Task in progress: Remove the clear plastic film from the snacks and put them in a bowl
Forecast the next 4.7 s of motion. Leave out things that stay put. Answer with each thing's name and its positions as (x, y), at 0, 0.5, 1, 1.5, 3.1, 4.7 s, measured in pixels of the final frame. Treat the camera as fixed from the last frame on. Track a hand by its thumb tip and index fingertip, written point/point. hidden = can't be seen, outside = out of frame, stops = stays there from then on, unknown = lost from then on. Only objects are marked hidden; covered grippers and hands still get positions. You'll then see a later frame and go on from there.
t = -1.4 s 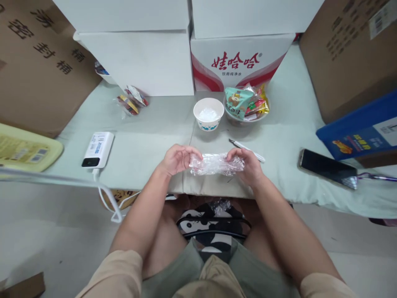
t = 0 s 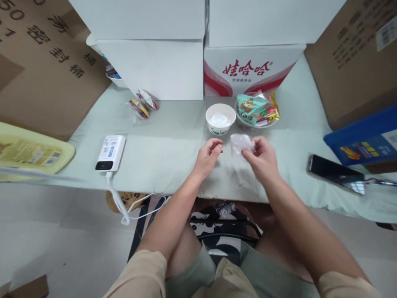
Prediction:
clear bowl of colorful snack packets: (257, 111) (257, 111) (257, 111) (255, 109) (305, 57) (305, 57)
white rectangular paper bowl: (118, 81) (118, 81) (118, 81) (118, 81) (118, 81) (105, 93)
left hand: (223, 146)/(223, 146) (206, 147)/(206, 156) (204, 147)/(200, 159) (225, 144)/(221, 154) (227, 134)/(225, 136) (154, 140)/(154, 150)
right hand: (238, 148)/(246, 146) (215, 125)/(215, 123) (251, 118)/(247, 116) (255, 128)/(255, 129) (279, 125)/(266, 120) (110, 103)/(108, 96)

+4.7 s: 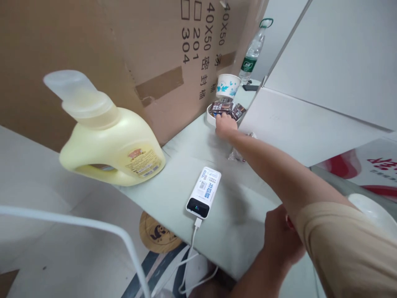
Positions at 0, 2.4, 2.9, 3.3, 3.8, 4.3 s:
white rectangular paper bowl: (217, 116) outside outside stops
cracker packet with green ends: hidden (299, 212) (267, 205) (346, 253) outside outside
left hand: (316, 220)/(302, 228) (393, 250)/(393, 260) unknown
right hand: (219, 127)/(217, 119) outside (273, 218)/(261, 204) (366, 275)/(334, 233) outside outside

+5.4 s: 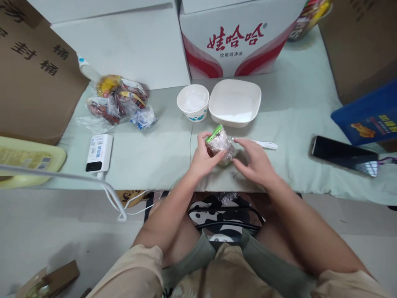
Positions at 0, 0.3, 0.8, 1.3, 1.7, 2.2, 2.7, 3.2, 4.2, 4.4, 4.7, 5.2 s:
cracker packet with green ends: (220, 144) (220, 149) (224, 152) (224, 154) (221, 154) (219, 156) (238, 148) (222, 101) (228, 114) stops
clear plastic film: hidden (220, 148) (224, 150) (209, 154) (206, 153) (206, 160) (206, 159) (197, 162) (193, 159) (197, 160) (200, 163) (196, 158)
left hand: (226, 151)/(211, 134) (215, 151)/(213, 140) (194, 150)/(197, 138) (190, 136)/(190, 142) (188, 135)/(188, 138) (198, 126)/(197, 136) (181, 129)/(177, 135) (169, 134)/(166, 138) (169, 138)/(167, 135) (175, 150)/(172, 135) (173, 154)/(166, 142) (166, 142)/(160, 132)
right hand: (236, 156)/(232, 141) (235, 158)/(231, 159) (252, 158)/(246, 148) (267, 136)/(256, 126) (234, 163)/(232, 165) (223, 163)/(216, 147) (229, 155)/(230, 145) (229, 109)/(226, 97) (230, 155)/(228, 148) (231, 174)/(226, 168) (225, 156)/(234, 134) (221, 146)/(226, 128)

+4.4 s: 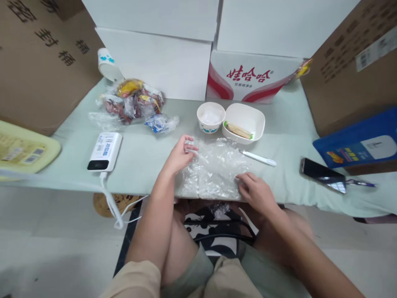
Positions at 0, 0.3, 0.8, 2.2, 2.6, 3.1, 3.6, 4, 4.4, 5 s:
clear plastic film: (212, 168) (218, 170) (215, 166) (230, 163) (224, 159) (218, 160) (218, 163) (219, 183) (227, 193) (228, 173)
left hand: (195, 156)/(192, 142) (198, 159)/(191, 147) (194, 147)/(185, 138) (204, 147)/(197, 148) (196, 137)/(191, 140) (189, 139)/(190, 143) (186, 142)/(187, 147) (201, 145)/(199, 151) (210, 145)/(207, 150) (211, 147)/(200, 140)
right hand: (241, 183)/(236, 178) (240, 166)/(246, 148) (238, 157)/(241, 142) (258, 165)/(265, 153) (256, 164)/(263, 149) (239, 180)/(229, 176) (246, 175)/(241, 175) (244, 174)/(240, 167) (221, 180)/(223, 180) (235, 163)/(238, 151)

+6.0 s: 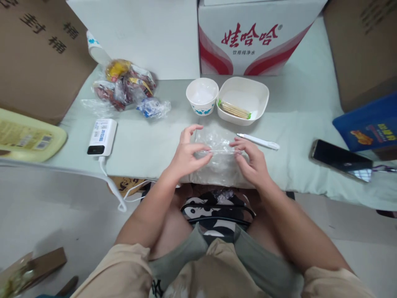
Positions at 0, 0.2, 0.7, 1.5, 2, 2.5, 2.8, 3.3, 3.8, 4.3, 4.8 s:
clear plastic film: (220, 155) (222, 164) (218, 149) (219, 156) (229, 142) (229, 142) (219, 146) (204, 143) (193, 132) (194, 144) (199, 136)
left hand: (210, 155)/(209, 153) (212, 154)/(210, 145) (212, 145)/(208, 136) (201, 150)/(203, 148) (201, 139)/(195, 132) (223, 149)/(225, 137) (212, 148)/(215, 143) (176, 119)/(198, 128) (186, 124)/(192, 126) (187, 120)/(197, 129) (195, 135)/(197, 132)
right hand: (235, 152)/(232, 154) (240, 146)/(238, 142) (231, 147)/(234, 142) (242, 149)/(238, 149) (244, 141)/(246, 141) (232, 146)/(236, 141) (223, 149)/(231, 131) (216, 126)/(221, 129) (207, 161)/(205, 150) (193, 137)/(206, 137) (199, 134)/(205, 130)

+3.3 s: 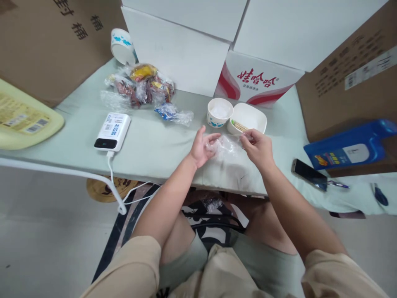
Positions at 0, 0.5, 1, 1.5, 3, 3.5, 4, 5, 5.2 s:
clear plastic film: (226, 149) (217, 139) (218, 149) (223, 143) hidden hidden hidden hidden hidden
white utility knife: (261, 158) (261, 158) (261, 158) (261, 158) (261, 158) (261, 158) (261, 158) (261, 158) (247, 152)
film-wrapped blue snack packet: (171, 113) (171, 113) (171, 113) (171, 113) (171, 113) (171, 113) (164, 115) (223, 146) (218, 147)
left hand: (207, 126)/(221, 136) (213, 131)/(216, 134) (218, 129)/(221, 137) (223, 141)/(220, 140) (214, 140)/(215, 142) (211, 145)/(214, 148) (214, 153)/(217, 154) (226, 147)/(223, 140) (220, 145)/(215, 134)
right hand: (239, 137)/(241, 140) (228, 165)/(226, 155) (221, 143)/(227, 145) (225, 141)/(225, 139) (215, 125)/(219, 124) (199, 121)/(190, 106) (167, 110)/(163, 104) (244, 151)/(242, 148) (253, 154)/(251, 149)

